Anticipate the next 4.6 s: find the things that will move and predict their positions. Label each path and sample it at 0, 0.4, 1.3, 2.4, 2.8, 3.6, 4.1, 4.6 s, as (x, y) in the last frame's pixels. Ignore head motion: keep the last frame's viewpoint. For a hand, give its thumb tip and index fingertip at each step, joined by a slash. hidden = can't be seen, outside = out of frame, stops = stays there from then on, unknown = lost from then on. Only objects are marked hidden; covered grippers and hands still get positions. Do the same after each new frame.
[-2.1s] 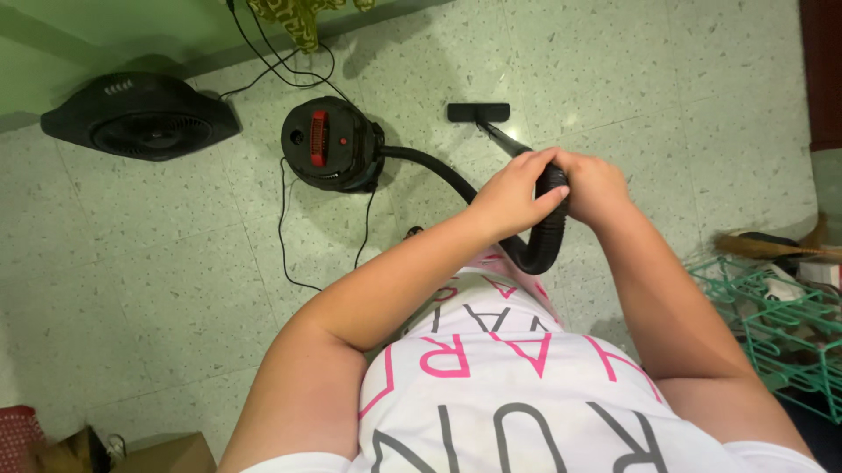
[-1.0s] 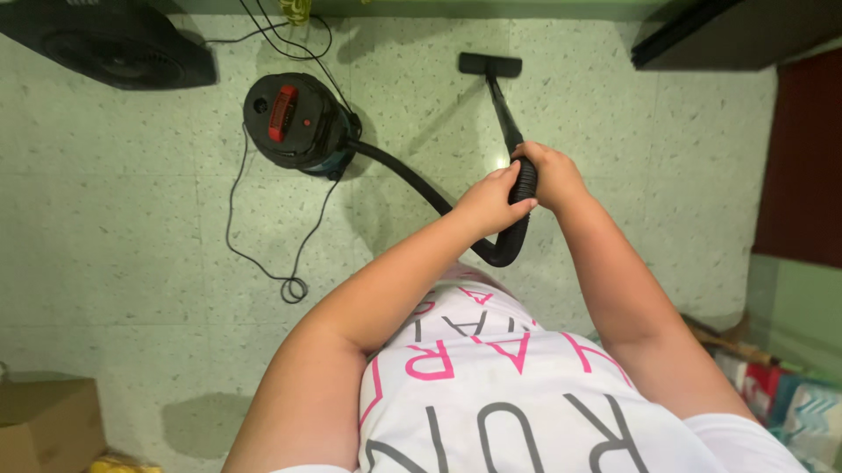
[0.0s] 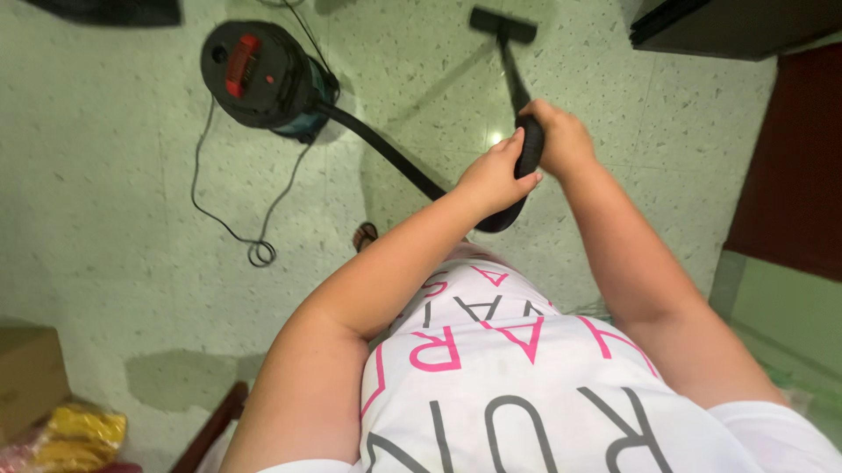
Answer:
black vacuum hose and wand with floor nozzle: (521, 102) (555, 64) (530, 215) (564, 134) (478, 209) (503, 171) (420, 162) (398, 157)
left hand: (539, 179)/(519, 129) (560, 173)/(541, 132) (544, 280)/(535, 223) (528, 189)/(520, 154) (457, 272)/(470, 208) (414, 224)/(416, 182) (274, 116)/(263, 87) (257, 96)/(239, 70)
right hand: (525, 134)/(525, 115) (562, 97)/(552, 76) (540, 245)/(535, 221) (558, 167)/(563, 147) (468, 223)/(486, 209) (497, 184)/(502, 170) (397, 185)/(398, 170) (371, 176)/(372, 162)

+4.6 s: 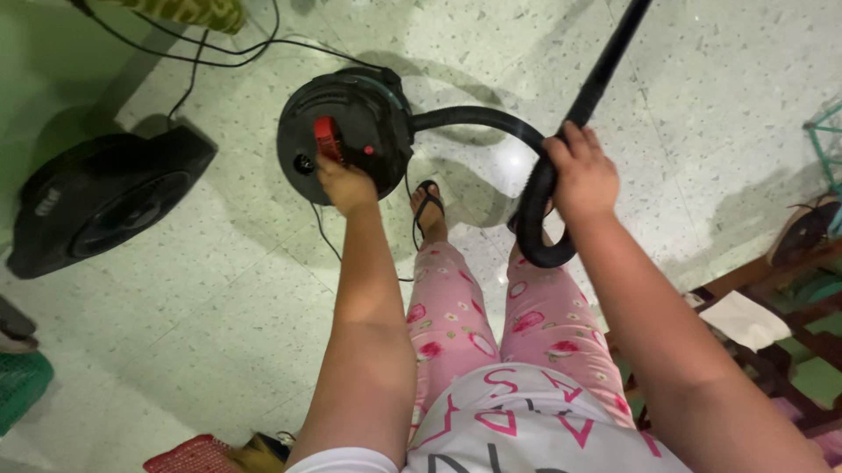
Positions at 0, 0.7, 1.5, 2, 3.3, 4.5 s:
black vacuum hose and wand with floor nozzle: (580, 112) (617, 109) (731, 147) outside outside outside
black canister vacuum with red handle: (342, 135) (411, 130) (502, 75) outside stops
left hand: (352, 166)/(317, 156) (439, 158)/(417, 142) (509, 102)/(507, 79) (789, 300)/(790, 214) outside outside
right hand: (558, 161)/(548, 143) (589, 162)/(583, 142) (715, 205)/(714, 185) (803, 203)/(811, 174) outside outside

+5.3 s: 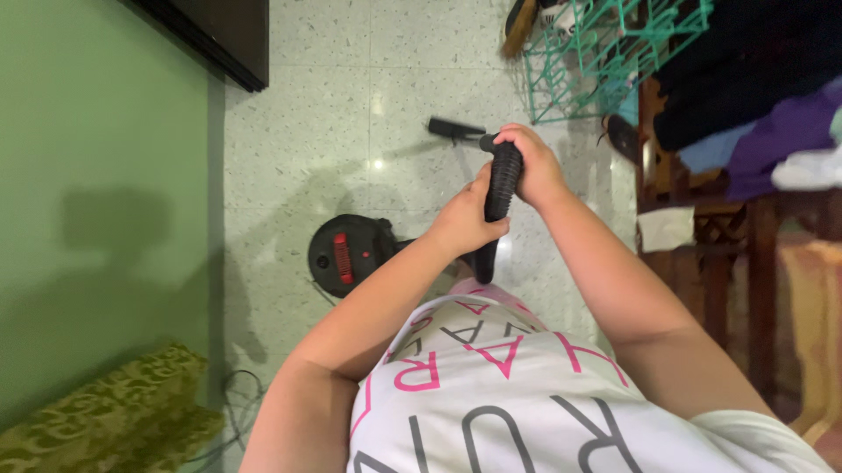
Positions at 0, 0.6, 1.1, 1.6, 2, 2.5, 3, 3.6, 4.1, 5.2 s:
black vacuum hose and wand with floor nozzle: (497, 146) (528, 53) (529, 33) (424, 20) (436, 51) outside outside outside outside outside
left hand: (504, 225)/(491, 159) (540, 122)/(519, 60) (530, 113)/(520, 39) (442, 53)/(408, 0) (441, 93)/(422, 51) (462, 38)/outside (496, 3)/outside outside outside outside
right hand: (501, 162)/(500, 143) (522, 71)/(523, 44) (528, 52)/(533, 15) (425, 22)/(417, 1) (435, 64)/(424, 46) (452, 8)/outside outside outside outside outside

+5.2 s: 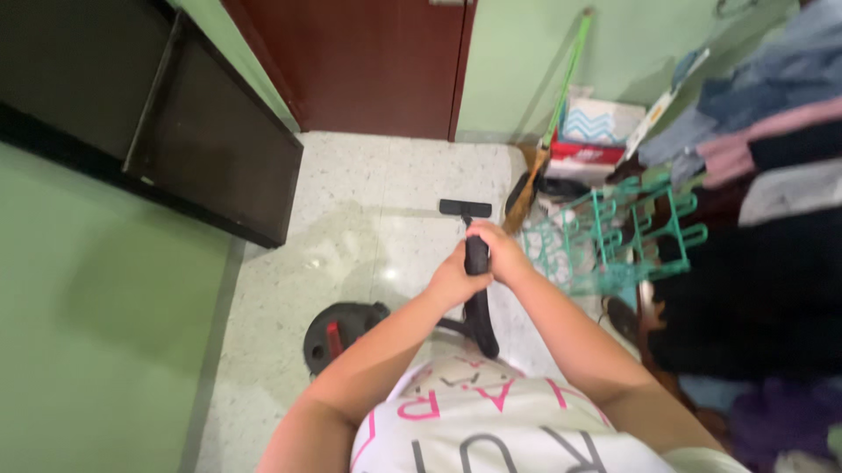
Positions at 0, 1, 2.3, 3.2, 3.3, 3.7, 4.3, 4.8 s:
black vacuum hose and wand with floor nozzle: (475, 246) (465, 228) (490, 179) (429, 258) (427, 249) (437, 191) (426, 165) (423, 259)
left hand: (490, 282)/(475, 248) (478, 259)/(455, 216) (495, 215)/(483, 178) (423, 302)/(440, 269) (427, 300)/(441, 260) (429, 265)/(450, 206) (402, 240)/(408, 198) (412, 291)/(423, 250)
right hand: (478, 252)/(471, 233) (465, 236)/(458, 217) (490, 195)/(483, 177) (433, 280)/(429, 254) (434, 275)/(431, 249) (441, 205)/(438, 189) (426, 170)/(423, 161) (430, 253)/(423, 240)

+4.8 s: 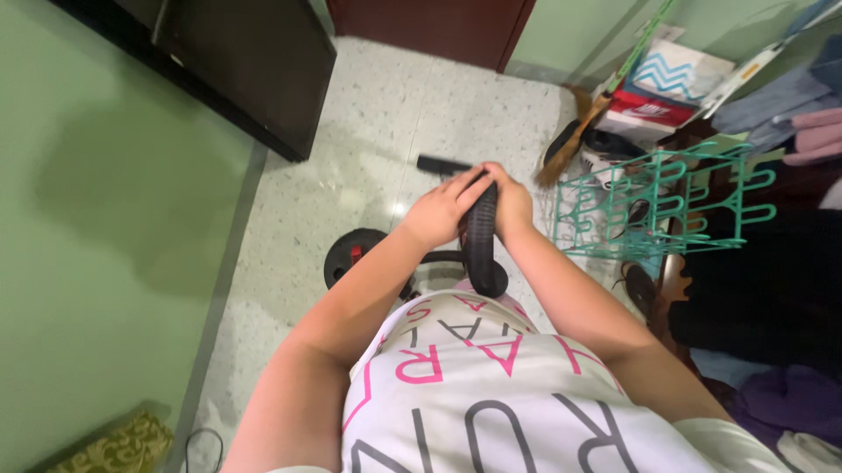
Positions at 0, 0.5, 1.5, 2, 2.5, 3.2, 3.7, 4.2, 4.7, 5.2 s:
black vacuum hose and wand with floor nozzle: (483, 188) (493, 187) (510, 109) (493, 194) (501, 137) (500, 106) (485, 201) (482, 154) (510, 88) (475, 112)
left hand: (466, 220)/(489, 177) (475, 223)/(506, 190) (478, 151)/(512, 115) (470, 224)/(502, 197) (488, 189)/(517, 151) (479, 176)/(490, 132) (469, 242)/(495, 200) (483, 201)/(500, 159) (496, 159)/(515, 114) (476, 166)/(495, 116)
right hand: (489, 184)/(483, 168) (498, 188)/(491, 174) (521, 111)/(516, 105) (481, 206)/(486, 174) (494, 158)/(500, 139) (488, 123)/(497, 107) (472, 212)/(473, 190) (486, 167)/(485, 156) (501, 106)/(510, 85) (480, 119)/(471, 114)

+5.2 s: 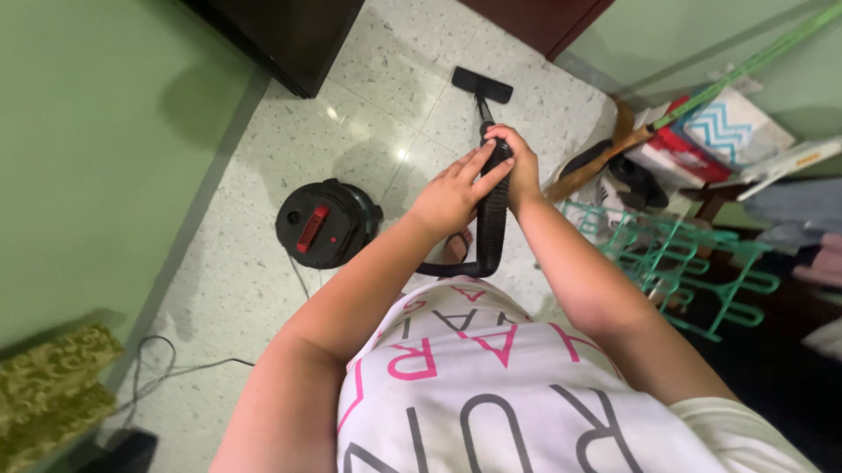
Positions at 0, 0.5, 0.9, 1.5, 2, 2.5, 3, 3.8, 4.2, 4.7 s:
black vacuum hose and wand with floor nozzle: (493, 143) (422, 216) (435, 172) (476, 75) (449, 194) (401, 255) (457, 152) (468, 204) (433, 295) (458, 224)
left hand: (475, 205)/(511, 163) (398, 248)/(428, 238) (420, 220)/(449, 203) (428, 180)/(454, 134) (410, 243)/(451, 218) (380, 290)/(405, 278) (419, 198)/(454, 171) (462, 258)/(460, 207) (424, 342)/(439, 286) (444, 273)/(458, 222)
right hand: (497, 148)/(490, 140) (420, 216)/(421, 198) (440, 186)/(441, 173) (471, 80)/(479, 70) (457, 195)/(454, 186) (407, 259)/(407, 247) (461, 159)/(458, 148) (475, 211)/(472, 199) (440, 296)/(443, 284) (450, 239)/(460, 218)

